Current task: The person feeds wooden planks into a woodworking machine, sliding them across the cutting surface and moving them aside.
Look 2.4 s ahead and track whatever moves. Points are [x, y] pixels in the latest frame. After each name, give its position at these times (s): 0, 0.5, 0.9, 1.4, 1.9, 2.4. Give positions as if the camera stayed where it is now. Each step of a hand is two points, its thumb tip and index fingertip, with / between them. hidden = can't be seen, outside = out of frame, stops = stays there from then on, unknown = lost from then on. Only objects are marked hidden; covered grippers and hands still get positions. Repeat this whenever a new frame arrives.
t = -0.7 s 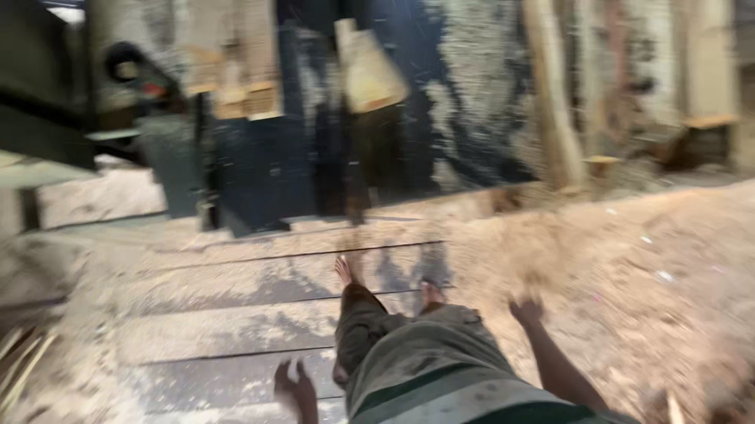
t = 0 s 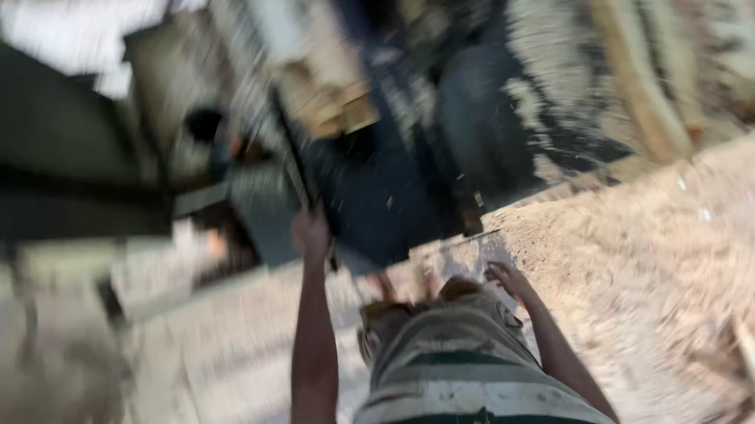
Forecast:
flat dark metal strip: [310, 210] [324, 171] [333, 171] [304, 174] [267, 160] [209, 203]
left hand: [324, 204]/[317, 216] [328, 178]/[327, 179] [332, 177]/[329, 186] [323, 186]/[321, 194] [290, 197]/[288, 195] [257, 237]/[255, 219]
right hand: [488, 263]/[483, 264] [505, 295]/[502, 297] [499, 237]/[493, 240] [431, 297]/[426, 296] [417, 313]/[413, 315] [417, 266]/[416, 271]

